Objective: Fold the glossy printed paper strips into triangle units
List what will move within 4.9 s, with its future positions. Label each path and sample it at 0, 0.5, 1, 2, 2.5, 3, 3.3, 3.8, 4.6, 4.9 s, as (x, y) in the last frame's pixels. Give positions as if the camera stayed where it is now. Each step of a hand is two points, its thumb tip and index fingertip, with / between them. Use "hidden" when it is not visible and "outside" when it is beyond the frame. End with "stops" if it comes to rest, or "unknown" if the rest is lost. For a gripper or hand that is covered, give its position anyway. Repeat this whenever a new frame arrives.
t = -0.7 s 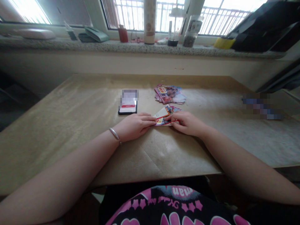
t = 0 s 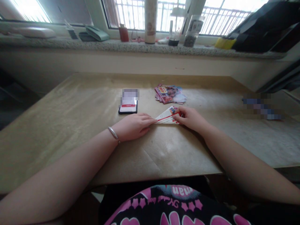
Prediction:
glossy printed paper square with white back: (170, 116) (171, 116) (171, 116) (167, 115) stops
left hand: (150, 128)/(158, 122) (153, 132)/(161, 124) (154, 133)/(160, 125) (153, 131)/(159, 125) (153, 129)/(159, 127) (152, 128)/(158, 127) (152, 128)/(158, 128) (150, 127)/(156, 129) (155, 130)/(159, 125) (153, 129)/(158, 127)
right hand: (174, 117)/(176, 118) (176, 117)/(179, 119) (177, 115)/(177, 116) (165, 119)/(168, 120) stops

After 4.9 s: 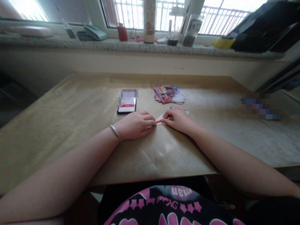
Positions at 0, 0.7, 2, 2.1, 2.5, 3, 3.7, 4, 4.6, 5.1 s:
glossy printed paper square with white back: (164, 117) (164, 117) (167, 112) (167, 112) (168, 110) (163, 113) stops
left hand: (152, 129)/(156, 127) (146, 127)/(151, 128) (148, 127)/(152, 126) (148, 127)/(153, 126) (148, 127)/(152, 126) (147, 127)/(152, 127) (149, 128)/(153, 125) (149, 126)/(151, 126) (146, 126)/(150, 125) (146, 126)/(149, 126)
right hand: (161, 120)/(165, 121) (161, 120)/(165, 121) (159, 126)/(153, 125) (159, 126)/(154, 125) (160, 125)/(154, 124) (165, 125)/(160, 125) (167, 123)/(161, 125) (165, 124)/(159, 125) (171, 123)/(165, 125) (170, 120)/(165, 123)

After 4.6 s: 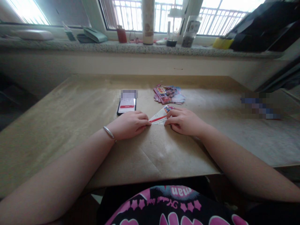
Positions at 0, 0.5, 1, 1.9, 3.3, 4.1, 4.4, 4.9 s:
right hand: (171, 123)/(165, 126) (170, 121)/(165, 124) (175, 120)/(169, 124) (182, 117)/(176, 123) (177, 115)/(174, 112) (168, 117)/(165, 113) (171, 110)/(170, 115) (168, 122)/(167, 122)

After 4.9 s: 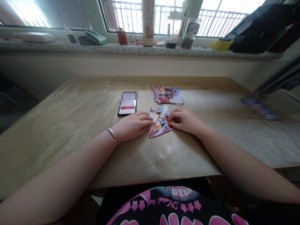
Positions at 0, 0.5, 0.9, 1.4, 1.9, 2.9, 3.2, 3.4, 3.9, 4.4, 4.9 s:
glossy printed paper square with white back: (160, 121) (159, 123) (159, 124) (159, 125) (159, 123) (160, 123) (160, 124) (159, 124) (160, 116) stops
left hand: (149, 126)/(155, 124) (152, 129)/(156, 126) (151, 125)/(153, 113) (147, 119)/(152, 108) (148, 126)/(153, 125) (146, 127)/(144, 127) (145, 125)/(141, 126) (143, 125)/(139, 126) (140, 123)/(137, 125) (144, 119)/(152, 110) (144, 122)/(146, 123)
right hand: (169, 123)/(168, 123) (167, 121)/(160, 120) (167, 121)/(159, 120) (166, 123)/(159, 119) (168, 122)/(161, 118) (179, 124)/(170, 124) (175, 127)/(169, 123) (174, 124)/(170, 125) (176, 120)/(177, 123) (165, 119)/(172, 116) (171, 120)/(172, 117)

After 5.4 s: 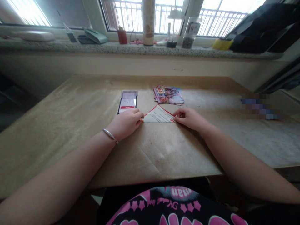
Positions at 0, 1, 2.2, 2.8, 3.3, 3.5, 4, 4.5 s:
left hand: (140, 121)/(142, 120) (142, 119)/(145, 120) (150, 131)/(154, 131) (150, 129)/(154, 129) (151, 134)/(152, 129) (152, 133)/(151, 130) (154, 126)/(148, 133) (150, 123)/(143, 128)
right hand: (174, 119)/(173, 118) (176, 124)/(174, 125) (173, 124)/(171, 127) (169, 124)/(166, 127) (167, 121)/(165, 124) (165, 123)/(163, 125) (166, 126)/(164, 128) (166, 123)/(162, 124)

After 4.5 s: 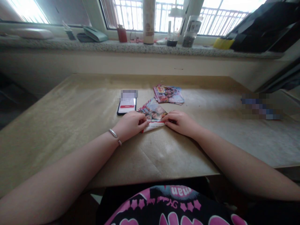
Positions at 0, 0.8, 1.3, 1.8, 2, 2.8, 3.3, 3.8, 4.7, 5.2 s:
left hand: (149, 122)/(143, 128) (147, 121)/(142, 123) (146, 119)/(145, 120) (143, 123)/(145, 126) (143, 122)/(145, 125) (148, 123)/(149, 124) (152, 128)/(150, 125) (151, 130)/(154, 124) (153, 134)/(153, 125) (151, 133)/(154, 127)

